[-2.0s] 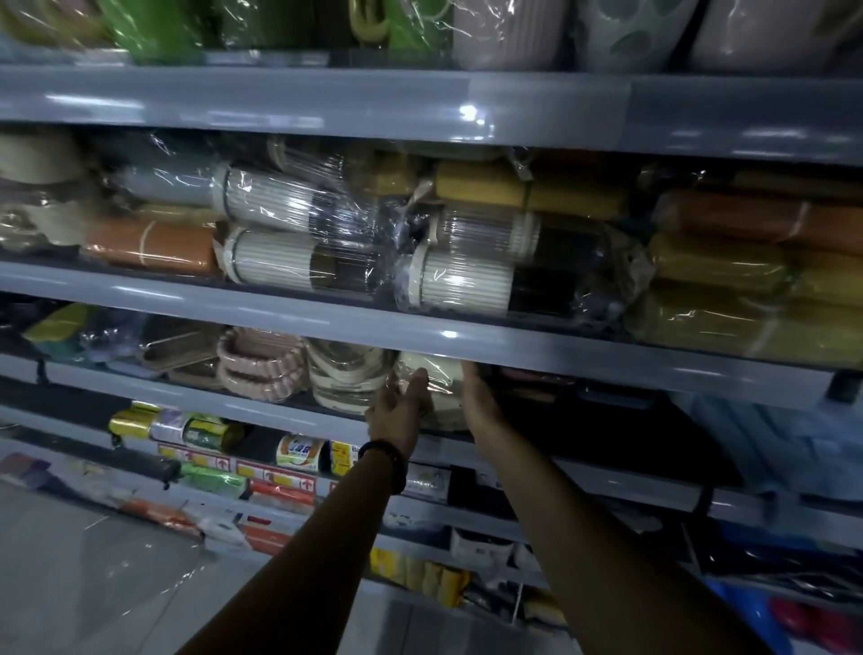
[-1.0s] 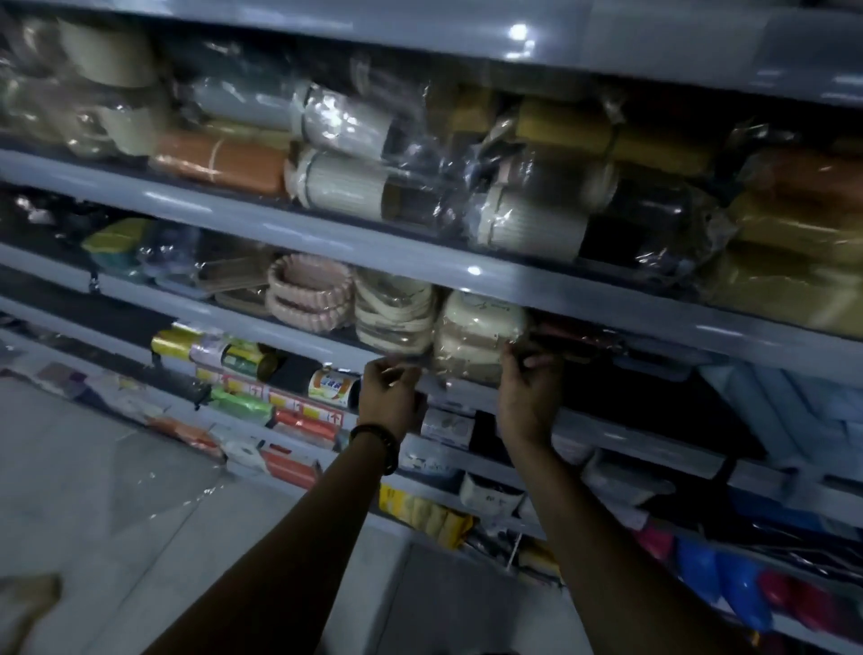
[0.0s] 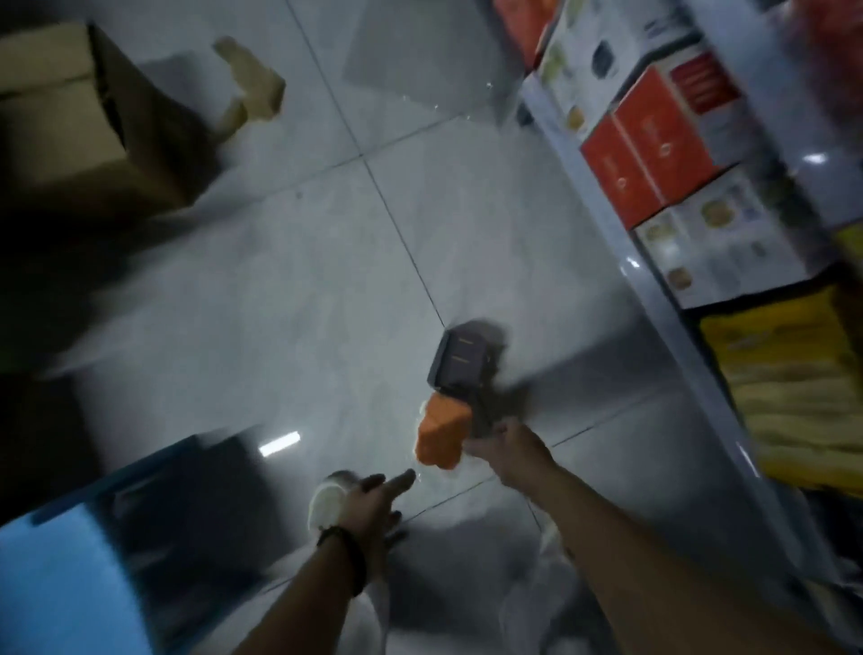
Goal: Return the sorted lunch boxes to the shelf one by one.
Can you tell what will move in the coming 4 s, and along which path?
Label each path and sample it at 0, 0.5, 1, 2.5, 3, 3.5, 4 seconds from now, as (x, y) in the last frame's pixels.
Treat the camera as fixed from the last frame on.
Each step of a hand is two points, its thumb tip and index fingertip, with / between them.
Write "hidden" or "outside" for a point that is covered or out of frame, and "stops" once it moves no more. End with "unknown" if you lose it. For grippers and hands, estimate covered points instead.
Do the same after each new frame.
left hand: (416, 475)/(393, 480) (448, 446)/(431, 441) (440, 460)/(423, 445) unknown
right hand: (456, 443)/(483, 433) (439, 425)/(445, 412) (440, 436)/(437, 424) unknown

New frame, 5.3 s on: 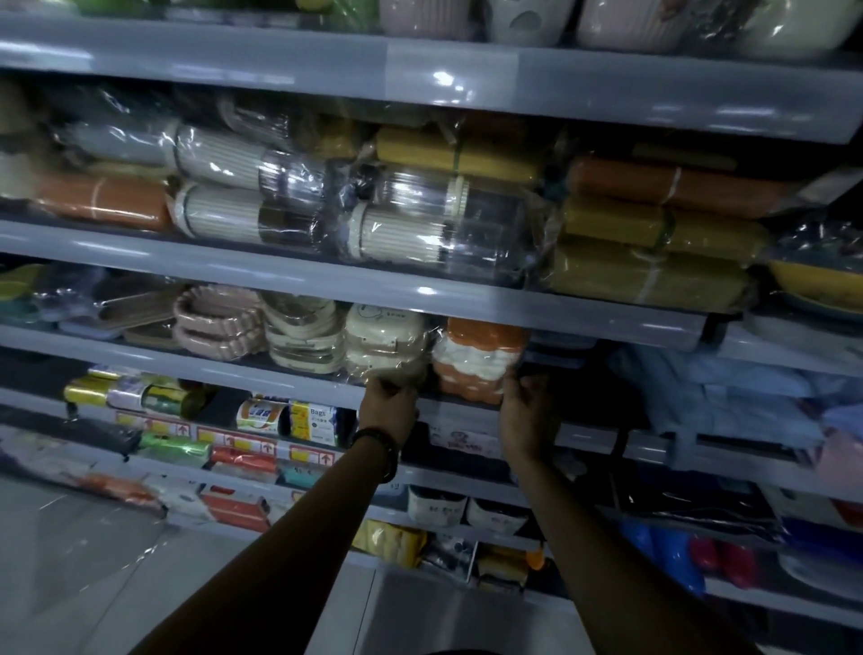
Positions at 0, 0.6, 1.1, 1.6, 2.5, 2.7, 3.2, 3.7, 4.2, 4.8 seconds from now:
dark-lidded lunch box stack: hidden hidden outside outside (197, 589) (218, 544) (414, 487) (566, 384) (582, 375) (582, 377)
left hand: (417, 384)/(409, 386) outside outside outside (194, 602)/(197, 592) (209, 567)/(218, 535) (415, 506)/(420, 477) (566, 420)/(560, 386) (565, 375)/(562, 370) (550, 384)/(537, 360)
right hand: (509, 371)/(508, 392) (224, 627)/(233, 633) outside outside (233, 594)/(254, 579) (269, 545)/(290, 549) (465, 483)/(475, 502) (609, 381)/(619, 389) (613, 365)/(609, 374) (616, 373)/(610, 383)

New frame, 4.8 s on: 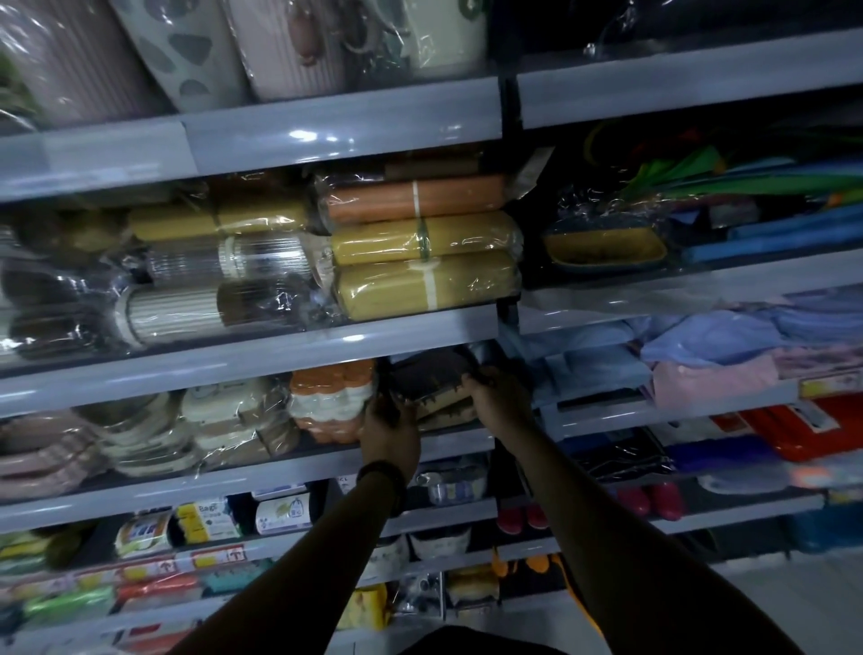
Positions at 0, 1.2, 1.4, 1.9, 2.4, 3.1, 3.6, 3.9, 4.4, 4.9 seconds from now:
left hand: (408, 403)/(394, 383) (412, 439)/(410, 402) (373, 460)/(361, 441) (336, 456)/(326, 430) (345, 444)/(332, 425) (333, 459)/(325, 438) (329, 446)/(298, 408) (331, 439)/(298, 387) (328, 447)/(306, 414) (329, 444)/(308, 404)
right hand: (462, 373)/(466, 383) (463, 409)/(473, 381) (425, 430)/(433, 411) (351, 455)/(364, 416) (343, 439)/(352, 415) (342, 438)/(362, 406) (346, 420)/(371, 386) (350, 432)/(361, 405) (332, 433)/(369, 394) (350, 410)/(370, 390)

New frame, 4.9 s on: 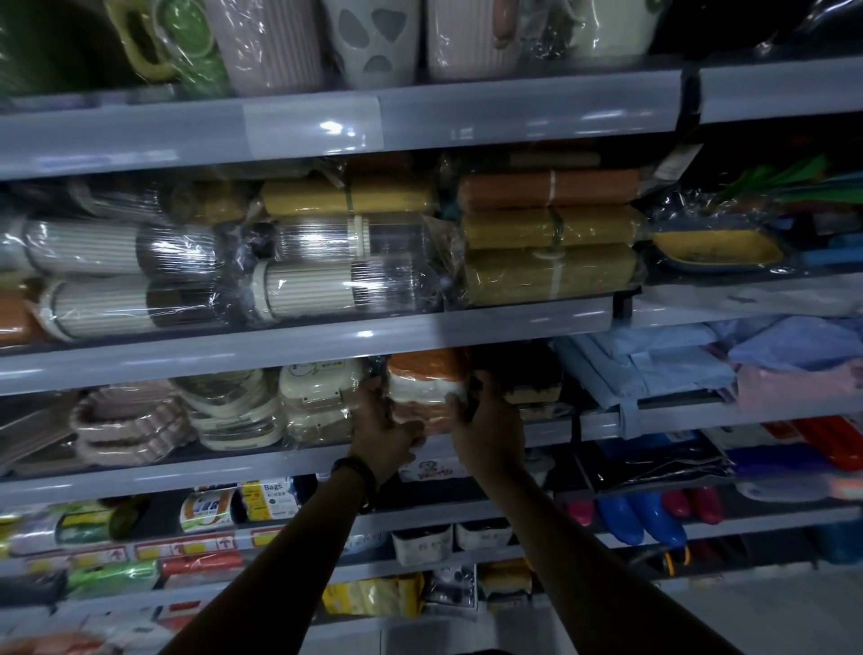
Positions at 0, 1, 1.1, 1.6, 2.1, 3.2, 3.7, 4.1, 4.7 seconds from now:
left hand: (422, 427)/(401, 387) (436, 438)/(395, 395) (440, 444)/(399, 399) (439, 447)/(396, 390) (339, 476)/(310, 444) (321, 448)/(311, 416) (320, 465)/(312, 426) (316, 431)/(302, 414) (305, 427)/(277, 388)
right hand: (450, 395)/(467, 377) (430, 411)/(450, 387) (429, 413)/(448, 385) (432, 421)/(460, 390) (347, 457)/(346, 429) (342, 427)/(351, 408) (346, 428)/(357, 414) (339, 414)/(356, 408) (340, 417)/(348, 416)

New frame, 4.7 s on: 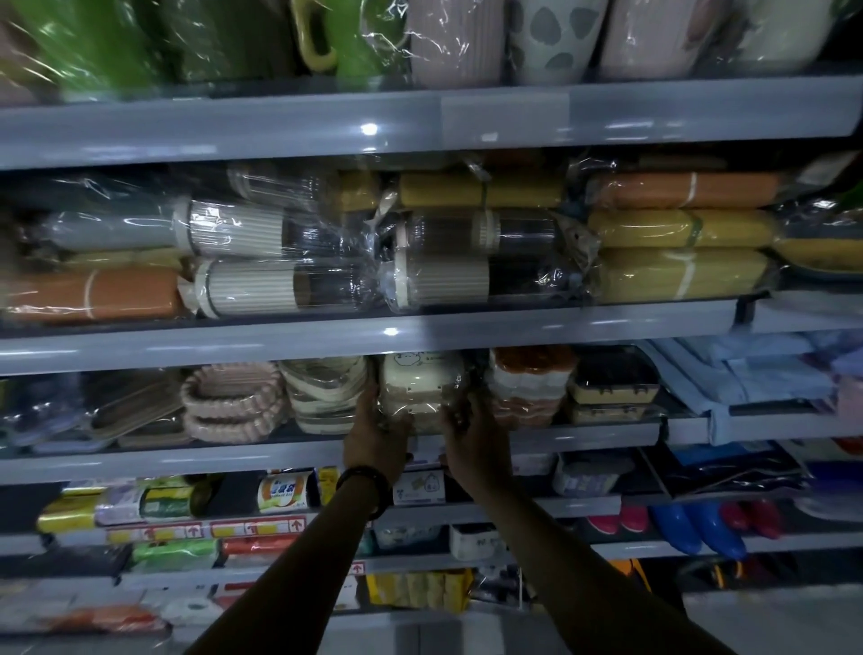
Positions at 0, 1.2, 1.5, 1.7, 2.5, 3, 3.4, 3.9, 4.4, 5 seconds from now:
left hand: (408, 415)/(381, 375) (327, 428)/(311, 385) (324, 433)/(317, 397) (324, 430)/(316, 393) (322, 412)/(312, 391) (324, 431)/(310, 398) (326, 431)/(316, 399) (327, 435)/(318, 406) (303, 421)/(279, 375) (300, 411)/(286, 382)
right hand: (444, 407)/(449, 406) (330, 427)/(363, 381) (326, 415)/(369, 365) (329, 411)/(371, 384) (314, 408)/(355, 406) (315, 424)/(364, 396) (314, 416)/(352, 402) (313, 419)/(347, 403) (318, 418)/(357, 370) (344, 407)/(351, 404)

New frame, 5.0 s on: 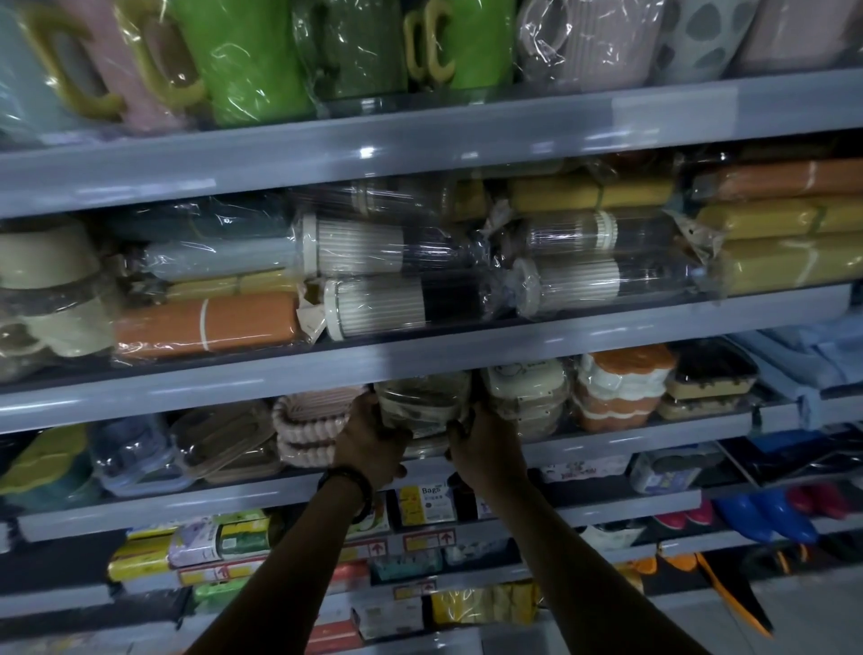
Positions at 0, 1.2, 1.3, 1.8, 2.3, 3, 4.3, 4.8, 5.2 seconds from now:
pink ribbed lunch box stack: (317, 427) (317, 427) (317, 427) (317, 427) (317, 427) (326, 422) (330, 418) stops
left hand: (404, 430)/(385, 401) (407, 433)/(392, 406) (410, 433)/(400, 402) (415, 449)/(404, 406) (402, 445)/(389, 432) (315, 479)/(307, 448) (323, 450)/(321, 434) (319, 438)/(316, 420) (318, 430)/(319, 417)
right hand: (450, 422)/(455, 419) (443, 415)/(457, 385) (440, 421)/(456, 392) (438, 434)/(452, 401) (433, 448)/(457, 403) (328, 480)/(351, 431) (316, 446)/(358, 405) (312, 438)/(355, 391) (308, 430)/(350, 401)

